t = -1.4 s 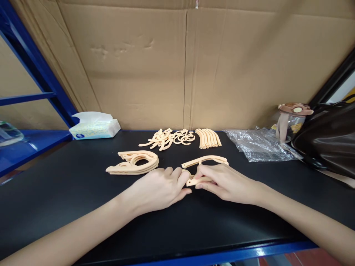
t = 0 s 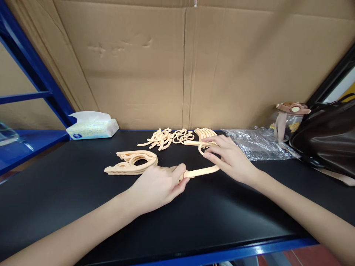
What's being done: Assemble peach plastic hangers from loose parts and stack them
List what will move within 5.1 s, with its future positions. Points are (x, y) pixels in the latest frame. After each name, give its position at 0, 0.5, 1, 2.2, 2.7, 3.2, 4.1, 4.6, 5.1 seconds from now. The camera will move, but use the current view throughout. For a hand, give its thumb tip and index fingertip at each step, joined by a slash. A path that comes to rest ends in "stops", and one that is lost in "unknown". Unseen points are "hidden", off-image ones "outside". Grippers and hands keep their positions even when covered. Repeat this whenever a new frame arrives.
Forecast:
peach folding hanger with hook: (210, 158) (209, 164) (208, 168) (210, 170) (211, 171) (212, 172) (210, 177) (199, 178) (204, 181)
peach hanger end clip: (181, 179) (182, 187) (182, 190) (183, 184) (180, 184) (182, 184) (185, 184) hidden hidden
peach hanger end clip: (184, 172) (186, 172) (187, 173) (188, 164) (190, 165) (190, 166) (192, 168) (189, 169) (190, 169)
left hand: (184, 177)/(179, 180) (187, 188)/(181, 190) (178, 192)/(182, 194) (189, 197)/(187, 189) (184, 192)/(188, 184) (183, 187)/(197, 182) (183, 177)/(192, 170) (190, 188)/(190, 183) (187, 197)/(194, 197)
right hand: (205, 156)/(204, 158) (203, 157)/(200, 160) (201, 161)/(199, 167) (207, 158)/(201, 158) (207, 158)/(202, 156) (207, 159)/(201, 157) (203, 165)/(198, 163) (197, 171)/(198, 168) (196, 171)/(195, 168)

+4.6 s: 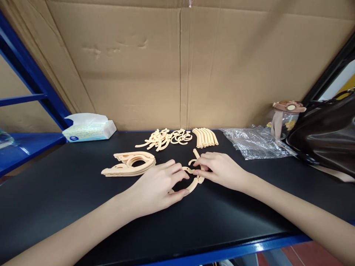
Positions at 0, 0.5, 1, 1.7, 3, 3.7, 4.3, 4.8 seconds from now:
peach folding hanger with hook: (197, 178) (202, 181) (204, 182) (204, 184) (194, 182) (192, 182) (180, 188) (172, 184)
peach hanger end clip: hidden hidden hidden (176, 189) hidden hidden (179, 160) (182, 162)
peach hanger end clip: (187, 170) (187, 170) (187, 170) (205, 153) (208, 156) (204, 152) (202, 155) (201, 158)
left hand: (188, 189)/(188, 183) (185, 197)/(191, 198) (185, 198)/(193, 197) (186, 199)/(199, 172) (174, 176)/(184, 181) (181, 177)/(177, 179) (174, 171)/(185, 168) (172, 169)/(179, 170)
right hand: (194, 171)/(196, 168) (193, 172)/(192, 168) (194, 172)/(195, 173) (216, 137)/(214, 139) (202, 150)/(200, 149) (199, 153)/(198, 150) (198, 158)/(196, 152) (198, 160)/(191, 157)

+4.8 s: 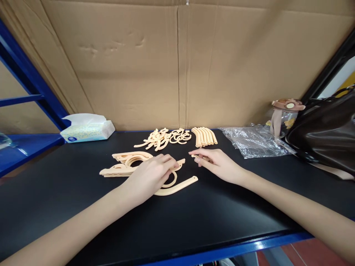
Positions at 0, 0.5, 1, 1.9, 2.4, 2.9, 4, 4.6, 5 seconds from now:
peach folding hanger with hook: (171, 183) (173, 177) (175, 167) (175, 165) (174, 166) (175, 166) (176, 173) stops
peach hanger end clip: (180, 162) (182, 158) (177, 155) (180, 154) stops
peach hanger end clip: (200, 157) (197, 163) (198, 160) (200, 165) (199, 167) (200, 167) (201, 174) (195, 169) (194, 174)
left hand: (170, 169)/(178, 170) (186, 180)/(185, 175) (184, 177)/(179, 182) (183, 175)/(181, 181) (184, 176)/(188, 175) (184, 176)/(189, 176) (186, 185)/(183, 163) (184, 186)/(183, 163) (186, 187)/(181, 160)
right hand: (196, 159)/(189, 157) (194, 168)/(187, 161) (200, 159)/(203, 168) (194, 172)/(209, 173) (194, 170)/(206, 174) (196, 172)/(205, 169) (204, 179)/(202, 181) (201, 176)/(203, 178) (196, 192)/(197, 179)

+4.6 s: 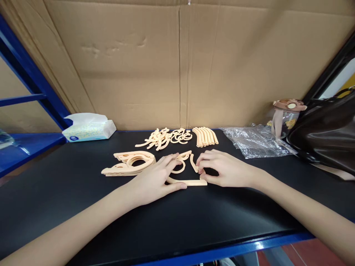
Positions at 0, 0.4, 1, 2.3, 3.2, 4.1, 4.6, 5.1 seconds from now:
peach folding hanger with hook: (180, 172) (180, 171) (179, 171) (187, 171) (195, 178) (194, 174) (192, 167) (189, 166)
peach hanger end clip: (184, 157) (183, 155) (183, 154) (187, 157) (185, 168) (184, 166) (181, 160) (179, 159)
peach hanger end clip: (197, 168) (196, 173) (195, 179) (194, 166) (184, 179) (183, 177) (181, 174) (178, 172)
left hand: (185, 185)/(184, 163) (188, 186)/(182, 159) (189, 187)/(182, 158) (185, 181)/(188, 163) (187, 187)/(189, 161) (187, 187)/(189, 159) (185, 183)/(187, 155) (180, 178)/(186, 154)
right hand: (202, 176)/(204, 178) (198, 192)/(199, 179) (199, 190)/(192, 185) (200, 166)/(198, 168) (197, 173)/(193, 174) (198, 161)/(197, 160) (199, 161)/(204, 167) (198, 167)/(204, 170)

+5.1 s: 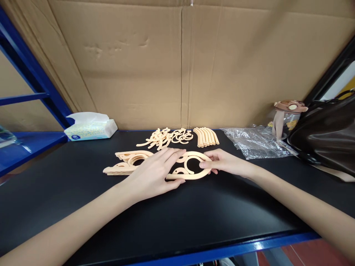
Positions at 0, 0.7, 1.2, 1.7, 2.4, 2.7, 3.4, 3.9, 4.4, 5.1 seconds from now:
peach folding hanger with hook: (191, 166) (188, 166) (134, 150) (135, 156) (136, 157) (136, 157) stops
peach hanger end clip: (181, 159) (145, 152) (121, 147) (123, 151) stops
peach hanger end clip: (180, 171) (177, 173) (119, 155) (121, 161) (122, 161) (122, 161) (121, 162) (121, 162) (121, 162) (118, 162)
left hand: (181, 178)/(187, 154) (182, 178)/(188, 152) (135, 156)/(136, 142) (135, 159)/(135, 147) (135, 162)/(139, 149) (134, 162)/(140, 146) (129, 167)/(139, 142) (129, 168)/(138, 142) (130, 165)/(137, 141) (188, 175)/(193, 160)
right hand: (200, 167)/(205, 170) (201, 152)/(199, 170) (202, 146)/(198, 168) (201, 148)/(197, 168) (200, 150)/(197, 169) (200, 151)/(197, 168) (200, 152)/(197, 169) (200, 152)/(197, 169) (200, 152)/(197, 168) (207, 143)/(208, 149)

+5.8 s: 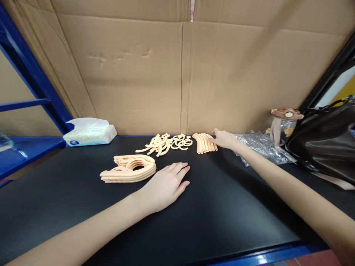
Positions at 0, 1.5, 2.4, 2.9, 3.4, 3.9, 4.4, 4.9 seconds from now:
pair of curved peach hanger arms: (212, 141) (191, 169) (190, 176) stops
small curved peach hanger part: hidden hidden hidden hidden (157, 144) (155, 143) (157, 141) (187, 153)
left hand: (189, 182)/(191, 169) (187, 174)/(187, 152) (182, 179)/(182, 176) (182, 178)/(182, 176) (179, 165)/(182, 162) (163, 140)/(152, 143) (162, 136)/(156, 140) (188, 143)/(183, 146)
right hand: (209, 139)/(213, 134) (197, 172)/(191, 164) (197, 180)/(190, 168) (196, 180)/(188, 167) (194, 171)/(192, 164) (196, 170)/(195, 167) (196, 170)/(195, 166) (196, 162)/(185, 154)

